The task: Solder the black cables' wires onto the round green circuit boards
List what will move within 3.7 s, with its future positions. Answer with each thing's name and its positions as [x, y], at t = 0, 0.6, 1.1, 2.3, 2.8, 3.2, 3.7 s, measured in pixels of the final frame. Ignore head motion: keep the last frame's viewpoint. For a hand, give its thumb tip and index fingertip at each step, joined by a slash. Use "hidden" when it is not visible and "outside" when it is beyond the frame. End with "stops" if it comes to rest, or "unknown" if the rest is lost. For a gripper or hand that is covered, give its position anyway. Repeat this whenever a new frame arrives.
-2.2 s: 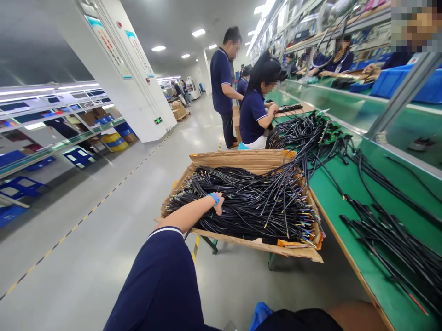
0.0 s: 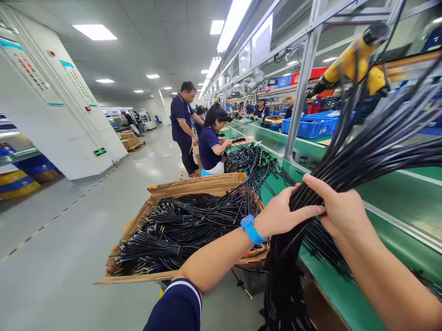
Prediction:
large bundle of black cables: [303, 202] [332, 235] [345, 253] [348, 261] [338, 264] [312, 268] [329, 264]
green rubber band: hidden hidden hidden [374, 213] [349, 202] hidden hidden
green rubber band: hidden [325, 212] [334, 233] [340, 234] [334, 244] [307, 250] [330, 234]
left hand: [321, 209]/[310, 194] [352, 237]/[335, 223] [369, 290]/[377, 277] [379, 293]/[372, 242] [368, 303]/[364, 305] [341, 315]/[331, 313] [356, 284]/[349, 265]
right hand: [306, 176]/[310, 178] [340, 212]/[331, 210] [348, 218]/[355, 233] [390, 169]/[391, 171] [383, 168]/[386, 170] outside [337, 241]/[341, 242]

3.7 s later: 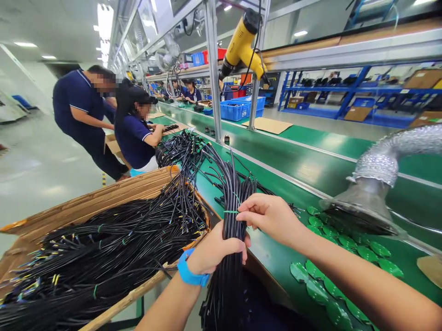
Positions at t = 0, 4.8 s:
left hand: [247, 248]/[246, 232] [275, 153]/[271, 159]
right hand: [235, 217]/[239, 216] outside

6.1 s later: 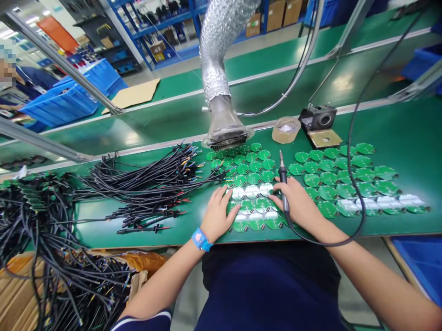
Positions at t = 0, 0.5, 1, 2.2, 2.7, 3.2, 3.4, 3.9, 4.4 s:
soldering iron: [284, 187] [293, 189] [304, 215] [269, 277] [268, 286] [267, 281] [264, 284] [257, 287] [264, 272]
left hand: [238, 207]/[233, 189] [223, 190]/[223, 183] [228, 181]/[225, 183] [223, 236]/[223, 238] stops
right hand: [271, 196]/[272, 191] [277, 197]/[276, 189] [290, 211]/[287, 195] [250, 264]/[248, 257] [250, 270]/[247, 264] [248, 264]/[245, 257] [245, 267]/[243, 260] [244, 270]/[239, 264] [246, 256]/[245, 250]

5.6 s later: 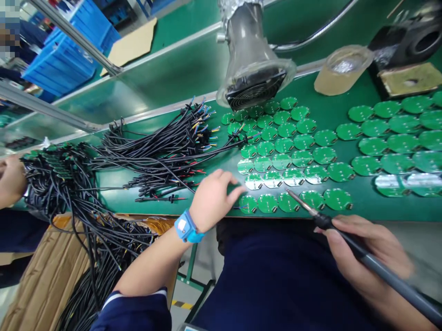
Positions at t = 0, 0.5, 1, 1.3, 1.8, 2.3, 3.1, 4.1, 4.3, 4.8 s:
soldering iron: [363, 255] [374, 264] [345, 274] [335, 270] [326, 270] [319, 270] [326, 260] [392, 269] [396, 275] [409, 278]
black cable with colored wire ends: hidden [203, 154] [199, 175] [199, 175] [200, 176] [201, 177] [200, 179] [213, 185] stops
black cable with colored wire ends: hidden hidden hidden hidden hidden hidden hidden [198, 154] [202, 152] [201, 166]
left hand: [243, 188]/[238, 184] [257, 138]/[256, 138] [264, 210]/[263, 213] [264, 211]/[265, 212] [264, 211]/[263, 212] [265, 210]/[262, 212] [263, 205]/[264, 209] [247, 148]/[245, 145] [246, 136]/[244, 137] [250, 185]/[265, 174]
right hand: [325, 234]/[330, 224] [335, 238]/[343, 231] [315, 251]/[314, 246] [305, 247]/[304, 242] [303, 249]/[301, 243] [294, 247]/[295, 242] [298, 237]/[299, 230] [355, 245]/[359, 238] [355, 246]/[364, 240] [359, 251]/[375, 241]

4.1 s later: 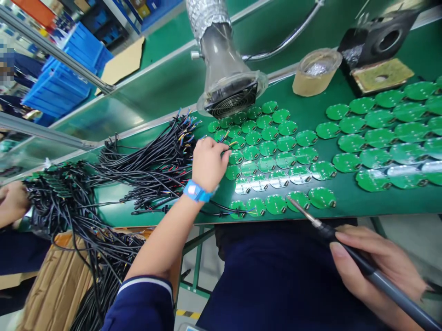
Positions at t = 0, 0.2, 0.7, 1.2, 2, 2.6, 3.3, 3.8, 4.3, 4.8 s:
soldering iron: [366, 268] [371, 273] [385, 275] [360, 280] [343, 274] [340, 273] [352, 270] [337, 265] [368, 267] [388, 261]
black cable with colored wire ends: [185, 165] [190, 163] [184, 180] [206, 191] [208, 190] [209, 191] [209, 192] [210, 190] [210, 191] [221, 194]
left hand: [232, 155]/[230, 152] [231, 144]/[230, 144] [234, 192]/[246, 181] [269, 215]/[273, 211] [272, 213]/[273, 212] [272, 213]/[272, 211] [272, 208]/[273, 209] [271, 207]/[275, 209] [272, 206]/[274, 210] [234, 141]/[229, 140]
right hand: [334, 245]/[335, 238] [336, 246]/[341, 240] [341, 250]/[351, 240] [330, 255]/[328, 251] [314, 252]/[313, 247] [310, 248]/[311, 244] [320, 245]/[320, 244] [308, 242]/[309, 237] [329, 238]/[329, 232] [355, 233]/[357, 233]

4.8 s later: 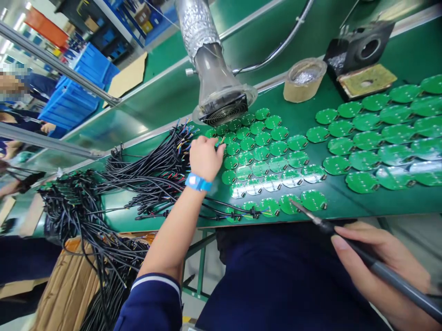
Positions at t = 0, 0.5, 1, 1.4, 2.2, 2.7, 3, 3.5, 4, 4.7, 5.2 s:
soldering iron: [369, 261] [398, 280] [380, 284] [365, 280] [360, 279] [371, 279] [362, 270] [357, 269] [405, 267] [440, 284] [438, 292]
black cable with colored wire ends: [184, 169] [201, 190] [217, 195] [218, 196] [218, 196] [218, 196] [219, 196] [219, 196] [216, 196] [223, 196] [229, 195]
black cable with colored wire ends: hidden [201, 168] [201, 168] [201, 168] [201, 168] [201, 168] [201, 168] [201, 168] [201, 168] [197, 171] [233, 189]
left hand: [229, 148]/[224, 147] [271, 194]/[270, 194] [288, 210]/[289, 214] [288, 211]/[288, 212] [288, 209]/[287, 211] [287, 207]/[285, 211] [287, 206]/[287, 211] [287, 206]/[286, 210] [288, 205]/[282, 210] [248, 153]/[247, 157] [316, 208]/[313, 213]
right hand: [341, 235]/[340, 234] [355, 249]/[357, 245] [338, 252]/[342, 248] [331, 251]/[335, 247] [327, 248]/[330, 245] [334, 248]/[338, 242] [328, 242]/[333, 238] [324, 241]/[329, 236] [363, 245]/[370, 237] [386, 250]/[399, 245] [379, 250]/[388, 247]

